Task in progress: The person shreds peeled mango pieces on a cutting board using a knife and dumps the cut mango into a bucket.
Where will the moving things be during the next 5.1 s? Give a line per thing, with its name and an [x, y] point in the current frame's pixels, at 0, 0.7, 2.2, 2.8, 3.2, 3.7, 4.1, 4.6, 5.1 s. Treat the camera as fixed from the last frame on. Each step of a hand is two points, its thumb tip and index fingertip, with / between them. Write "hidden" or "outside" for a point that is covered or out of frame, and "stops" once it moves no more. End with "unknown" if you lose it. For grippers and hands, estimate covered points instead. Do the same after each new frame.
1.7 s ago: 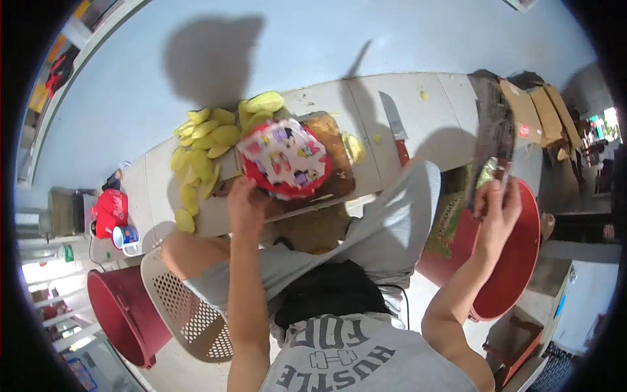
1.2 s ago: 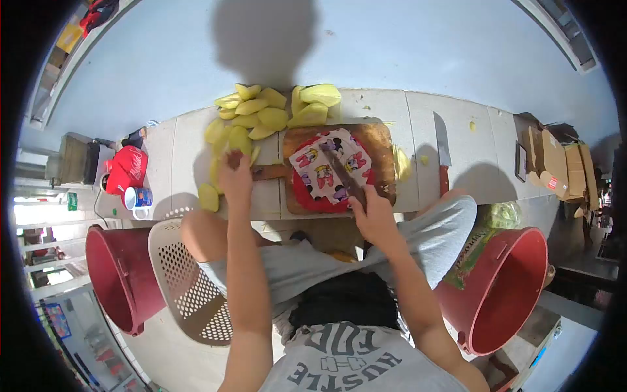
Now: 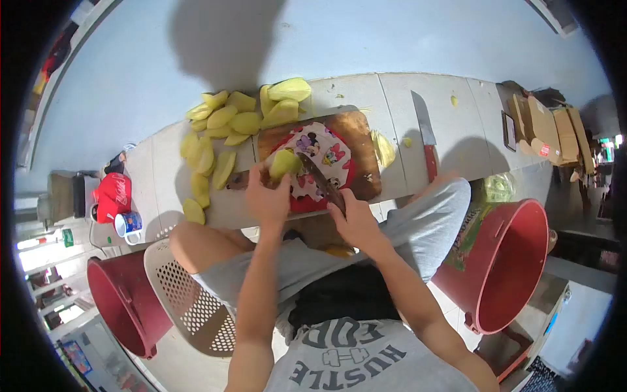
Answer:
wavy-bladed knife with brown handle: [321, 180] [318, 183] [321, 184] [317, 181] [323, 193] [316, 182] [324, 189] [320, 187] [318, 182]
long peeled mango piece: [284, 164] [305, 172] [310, 174] [309, 171] [310, 179] [309, 172] [311, 178] [316, 175] [324, 165]
left hand: [286, 173]/[271, 167] [307, 187]/[300, 172] [309, 188]/[301, 170] [309, 187]/[301, 170] [307, 186]/[301, 170] [310, 186]/[300, 170] stops
right hand: [331, 204]/[341, 199] [329, 201]/[338, 194] [333, 212]/[345, 207] [328, 204]/[339, 199] [337, 222]/[350, 217] [326, 204]/[337, 199] [334, 216]/[348, 211] [333, 213]/[345, 208] [329, 204]/[340, 198]

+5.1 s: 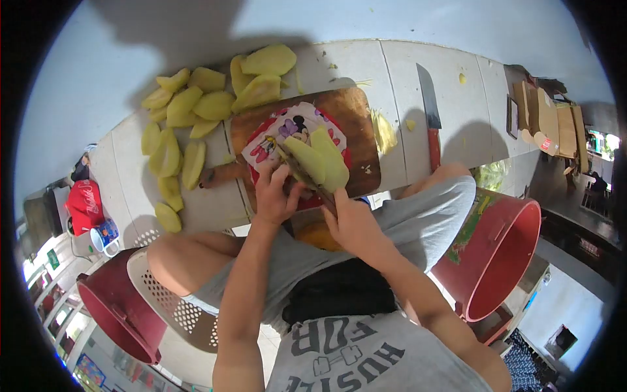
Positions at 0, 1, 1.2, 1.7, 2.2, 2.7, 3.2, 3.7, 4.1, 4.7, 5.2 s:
wavy-bladed knife with brown handle: [310, 182] [386, 180] [399, 183] [398, 185] [360, 189] [319, 170] [309, 167] [303, 169] [309, 170] stops
long peeled mango piece: [317, 164] [336, 170] [335, 171] [315, 171] [303, 178] [297, 169] [292, 163] stops
left hand: [302, 182]/[289, 165] [345, 189]/[345, 150] [340, 187]/[340, 150] [329, 182]/[322, 153] [317, 194]/[313, 168] [304, 198]/[304, 177] [302, 193]/[303, 178] [303, 194]/[306, 180] [301, 193]/[303, 174] [298, 191]/[301, 170] [301, 193]/[301, 176]
right hand: [324, 209]/[336, 202] [384, 220]/[391, 213] [390, 220]/[395, 216] [390, 220]/[396, 218] [368, 220]/[378, 205] [336, 203]/[348, 194] [331, 197]/[341, 185] [332, 200]/[340, 185] [335, 202]/[343, 187] [336, 193]/[342, 182] [336, 195]/[342, 180]

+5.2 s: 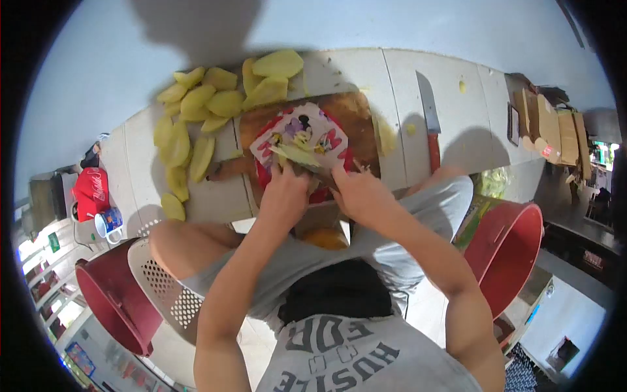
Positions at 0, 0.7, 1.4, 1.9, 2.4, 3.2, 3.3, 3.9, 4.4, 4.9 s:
wavy-bladed knife with brown handle: [310, 167] [307, 172] [312, 172] [311, 175] [311, 175] [311, 183] [314, 178] [308, 185] [307, 186] [310, 189]
left hand: [303, 188]/[303, 171] [303, 188]/[304, 167] [302, 193]/[303, 176] [300, 191]/[303, 176] [296, 195]/[298, 178] [295, 193]/[297, 178] [295, 195]/[296, 179] [295, 195]/[298, 182] [296, 196]/[301, 177] [296, 196]/[297, 184]
right hand: [336, 190]/[341, 176] [334, 193]/[340, 180] [333, 197]/[341, 186] [333, 199]/[338, 183] [335, 199]/[341, 186] [333, 207]/[341, 194] [335, 205]/[342, 193] [332, 210]/[338, 198] [328, 212]/[336, 199] [327, 214]/[335, 203]

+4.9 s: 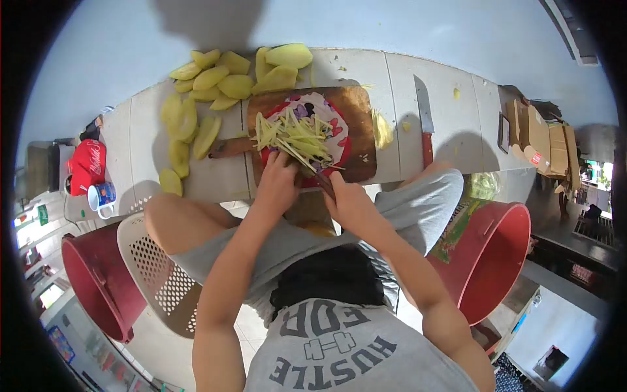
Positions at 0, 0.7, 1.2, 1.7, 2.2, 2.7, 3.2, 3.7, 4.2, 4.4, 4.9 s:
wavy-bladed knife with brown handle: [312, 170] [310, 170] [309, 174] [309, 177] [309, 175] [325, 167] [338, 177] [347, 184] [352, 167] stops
long peeled mango piece: [296, 138] [296, 140] [297, 140] [297, 142] [296, 142] [299, 145] [300, 141] [304, 143] [297, 143] [298, 143] [307, 148]
left hand: [297, 176]/[299, 165] [290, 174]/[296, 164] [289, 182]/[297, 169] [289, 178]/[294, 169] [289, 180]/[293, 173] [290, 166]/[289, 159] [305, 190]/[332, 172] [288, 160]/[305, 127] [268, 145]/[251, 121] [271, 144]/[256, 124] [277, 146]/[268, 131]
right hand: [326, 194]/[334, 184] [324, 194]/[333, 184] [321, 203]/[331, 193] [321, 201]/[331, 191] [321, 205]/[331, 196] [338, 197]/[346, 183] [348, 206]/[348, 188] [366, 219]/[366, 198] [362, 204]/[371, 185] [360, 210]/[370, 191] [361, 206]/[369, 190]

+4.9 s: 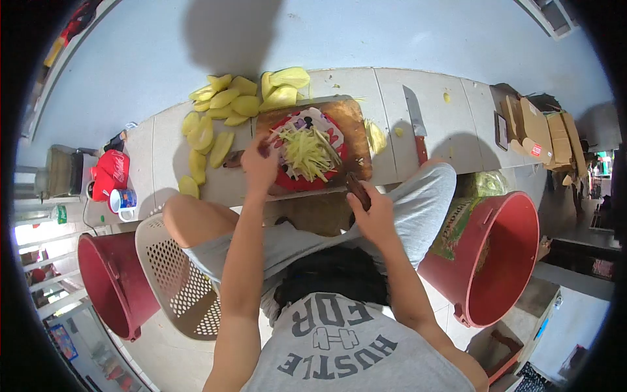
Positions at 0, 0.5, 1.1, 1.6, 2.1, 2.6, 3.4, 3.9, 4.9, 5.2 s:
wavy-bladed knife with brown handle: [339, 165] [331, 163] [336, 164] [355, 156] [331, 112] [330, 98] [553, 225] [542, 249] [418, 145] [310, 150]
red Minnie Mouse cloth mat: [307, 150] [307, 150] [307, 150] [303, 149] [304, 152] [306, 150] [498, 214] [495, 223] [308, 154] [308, 154]
long peeled mango piece: [306, 152] [306, 152] [301, 149] [307, 152] [305, 151] [307, 149] [526, 232] [508, 259] hidden hidden
left hand: [280, 151]/[272, 140] [296, 173]/[300, 148] [313, 179]/[333, 151] [292, 178]/[287, 147] [282, 166]/[274, 162] [281, 156]/[278, 153] [511, 221]/[512, 215] [519, 223]/[521, 219] [251, 173]/[248, 164] [222, 155]/[220, 148]
right hand: [351, 195]/[360, 183] [342, 190]/[348, 184] [349, 194]/[351, 193] [358, 187]/[365, 178] [336, 143]/[343, 130] [335, 133]/[343, 120] [530, 239]/[541, 236] [525, 255]/[532, 256] [411, 190]/[423, 179] [319, 175]/[332, 167]

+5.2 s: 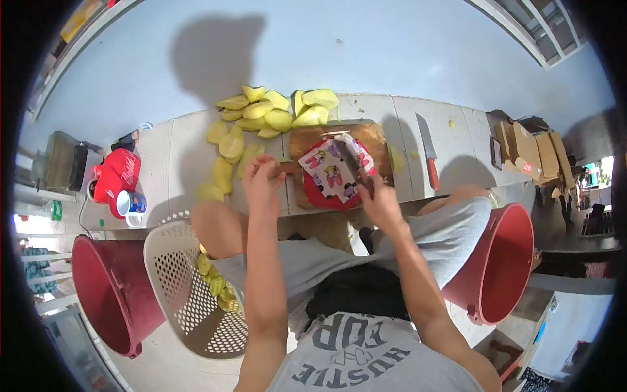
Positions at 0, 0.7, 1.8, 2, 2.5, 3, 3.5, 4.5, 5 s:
wavy-bladed knife with brown handle: [353, 165] [351, 168] [356, 173] [355, 176] [359, 181] [357, 185] [353, 182] stops
oval peeled mango piece: [258, 110] [258, 106] [337, 167] [338, 172] stops
left hand: [268, 163]/[264, 156] [264, 114]/[260, 99] [333, 173]/[326, 156] [337, 178]/[331, 165] [338, 184]/[334, 171] stops
right hand: [361, 187]/[371, 181] [359, 190]/[367, 182] [364, 195]/[371, 192] [363, 198]/[370, 195] [370, 206]/[379, 201] [371, 212]/[380, 207] [368, 208]/[376, 203] [370, 213]/[379, 207] [369, 208]/[378, 203]

